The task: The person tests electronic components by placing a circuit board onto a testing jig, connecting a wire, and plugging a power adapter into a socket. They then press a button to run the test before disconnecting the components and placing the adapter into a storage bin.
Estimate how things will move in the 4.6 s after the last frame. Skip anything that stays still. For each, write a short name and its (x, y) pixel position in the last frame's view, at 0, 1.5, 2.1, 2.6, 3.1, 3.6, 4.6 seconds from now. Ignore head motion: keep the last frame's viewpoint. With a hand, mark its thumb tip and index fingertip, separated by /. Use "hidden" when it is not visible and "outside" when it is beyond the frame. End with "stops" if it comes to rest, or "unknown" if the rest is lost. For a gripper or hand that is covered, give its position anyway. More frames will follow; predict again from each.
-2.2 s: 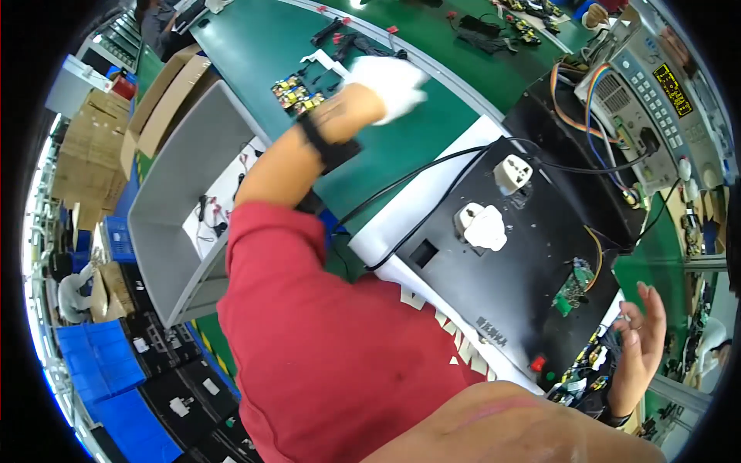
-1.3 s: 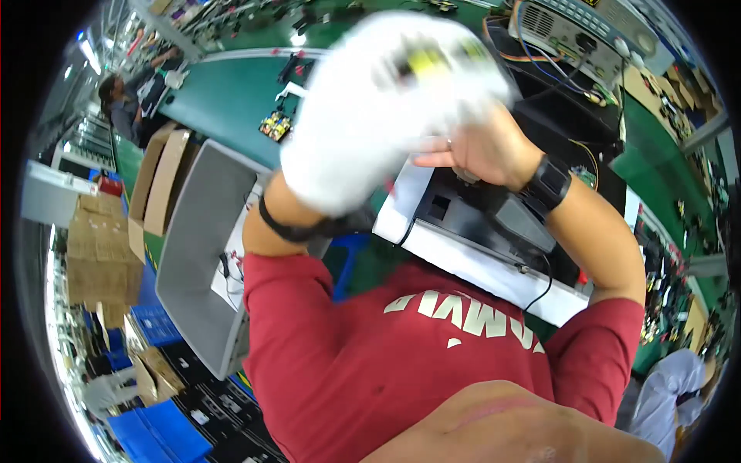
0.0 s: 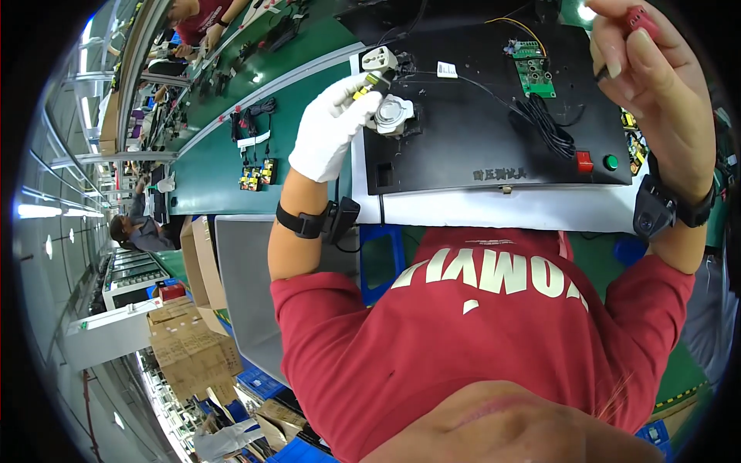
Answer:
power adapter circuit board with black cable: (370, 84) (408, 115) (411, 112) (412, 113) (411, 115) (407, 110) (322, 52)
left hand: (376, 98)/(375, 78) (410, 134)/(403, 97) (413, 131)/(405, 93) (414, 133)/(407, 94) (414, 139)/(407, 96) (422, 128)/(409, 105) (320, 32)/(315, 40)
right hand: (622, 49)/(594, 11) (525, 36)/(527, 36) (529, 33)/(531, 33) (522, 32)/(531, 43) (503, 43)/(528, 48) (523, 8)/(533, 9) (491, 9)/outside

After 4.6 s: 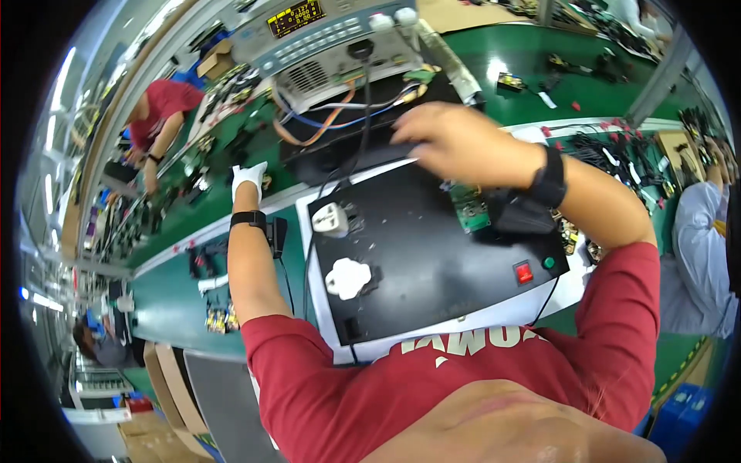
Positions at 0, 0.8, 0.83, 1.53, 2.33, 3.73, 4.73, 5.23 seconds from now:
power adapter circuit board with black cable: (511, 82) (503, 184) (501, 194) (484, 273) (310, 306) (356, 264) stops
left hand: (262, 161)/(257, 168) (500, 204)/(499, 132) (496, 216)/(498, 153) (479, 310)/(482, 291) (326, 267)/(319, 237) (367, 287)/(350, 236) (368, 285)/(348, 232) (370, 285)/(349, 230)
right hand: (424, 148)/(406, 126) (517, 163)/(495, 117) (519, 168)/(495, 121) (463, 124)/(464, 106) (648, 251)/(629, 216) (458, 163)/(468, 162) (465, 157)/(482, 155) (446, 153)/(460, 151)

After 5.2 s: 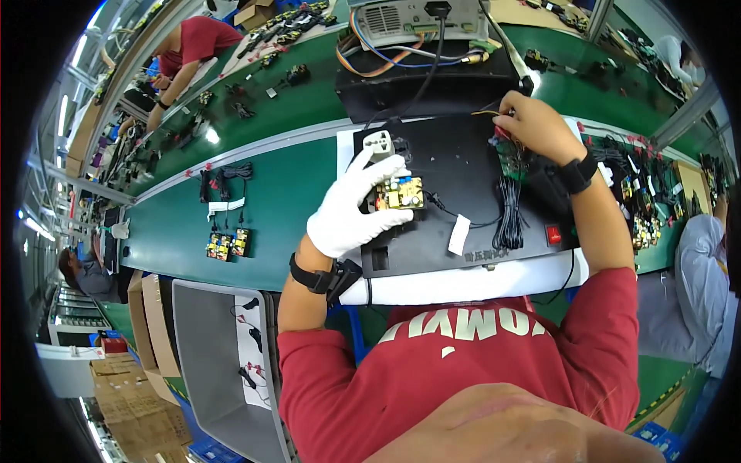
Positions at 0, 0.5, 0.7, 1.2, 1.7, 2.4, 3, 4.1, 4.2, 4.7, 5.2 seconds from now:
power adapter circuit board with black cable: (399, 193) (397, 195) (399, 197) (370, 206) (231, 150) hidden hidden hidden hidden hidden hidden
power adapter circuit board with black cable: (536, 59) (536, 59) (536, 59) hidden hidden (521, 62) (552, 131) (459, 244) (462, 248) (393, 201) (381, 174)
left hand: (406, 220)/(397, 161) (402, 222)/(397, 163) (405, 217)/(409, 176) (391, 214)/(372, 194) (250, 134)/(243, 147) (296, 60)/(283, 53) (565, 163)/(551, 82) (456, 255)/(463, 235) (452, 260)/(465, 236) (396, 215)/(392, 173) (380, 182)/(371, 150)
right hand: (496, 117)/(507, 119) (488, 131)/(502, 132) (494, 116)/(502, 116) (552, 134)/(513, 97) (318, 85)/(303, 49) (526, 63)/(523, 54) (564, 104)/(556, 98) (578, 96)/(576, 80) (591, 100)/(592, 72) (662, 156)/(643, 123) (584, 167)/(577, 126)

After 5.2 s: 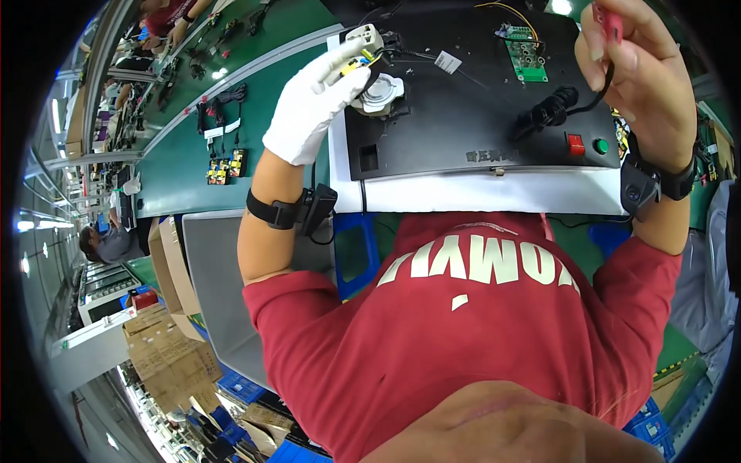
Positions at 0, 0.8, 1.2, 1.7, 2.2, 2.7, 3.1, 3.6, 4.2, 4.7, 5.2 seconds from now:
power adapter circuit board with black cable: (359, 63) (379, 66) (386, 85) (391, 96) (395, 90) (397, 89) (395, 88) (398, 87) (386, 85) (281, 122) (267, 22)
left hand: (365, 75)/(358, 47) (382, 81)/(350, 45) (390, 110)/(380, 53) (397, 119)/(388, 58) (397, 115)/(386, 52) (401, 113)/(389, 52) (401, 113)/(389, 52) (400, 114)/(387, 50) (403, 110)/(386, 49) (313, 126)/(292, 103) (279, 22)/(271, 33)
right hand: (612, 51)/(596, 3) (577, 22)/outside outside/(551, 2) (524, 22)/(527, 28) (520, 5)/(520, 3) (518, 17)/(523, 19) (508, 20)/(514, 18) (492, 21)/(508, 7) outside outside outside

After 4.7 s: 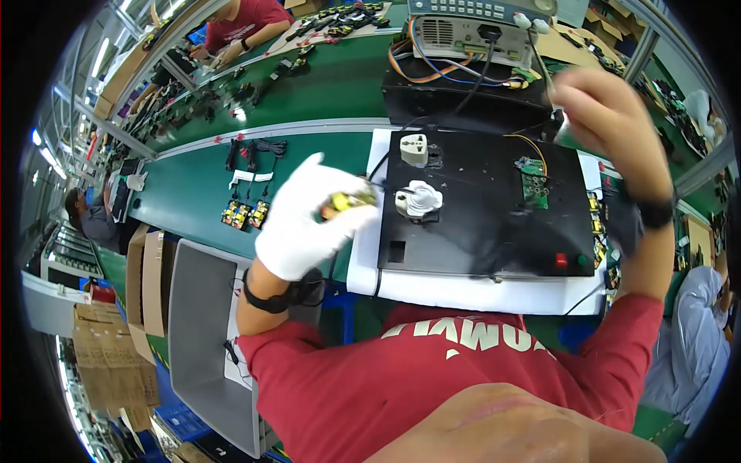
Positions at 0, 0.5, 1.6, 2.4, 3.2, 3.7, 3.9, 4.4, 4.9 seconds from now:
power adapter circuit board with black cable: (351, 203) (320, 87) hidden hidden hidden hidden hidden hidden hidden
power adapter circuit board with black cable: (620, 135) (620, 135) (599, 105) (502, 206) (454, 177) (443, 183) (456, 173) (447, 194) (428, 194)
left hand: (364, 212)/(354, 186) (330, 92)/(318, 100) (432, 90)/(437, 68) (500, 220)/(512, 199) (435, 197)/(461, 179) (413, 181)/(403, 153) (406, 170)/(389, 145) (419, 212)/(416, 162) (416, 217)/(426, 169)
right hand: (560, 92)/(553, 105) (499, 121)/(486, 112) (592, 104)/(594, 102) (554, 129)/(561, 129) (607, 170)/(599, 163) (585, 199)/(574, 191) (572, 205)/(561, 200) (565, 160)/(558, 161) (530, 150)/(527, 153)

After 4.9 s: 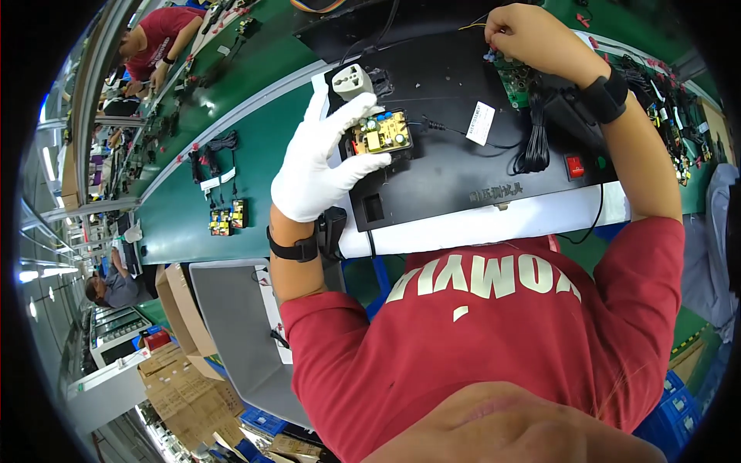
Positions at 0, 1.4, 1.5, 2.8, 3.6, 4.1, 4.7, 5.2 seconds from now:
power adapter circuit board with black cable: (381, 133) (385, 129) (385, 129) (194, 158) hidden hidden hidden hidden
power adapter circuit board with black cable: hidden hidden hidden hidden outside (511, 45) (454, 156) (447, 186)
left hand: (383, 161)/(371, 102) (392, 161)/(370, 97) (392, 160)/(370, 97) (227, 128)/(217, 141) (271, 20)/(255, 16) (530, 64)/outside (455, 191)/(474, 162) (438, 204)/(448, 175)
right hand: (499, 37)/(497, 42) (496, 38)/(492, 29) (496, 37)/(493, 29) outside (543, 12)/outside (564, 41)/(535, 5) (614, 76)/(622, 85) (641, 101)/(613, 66)

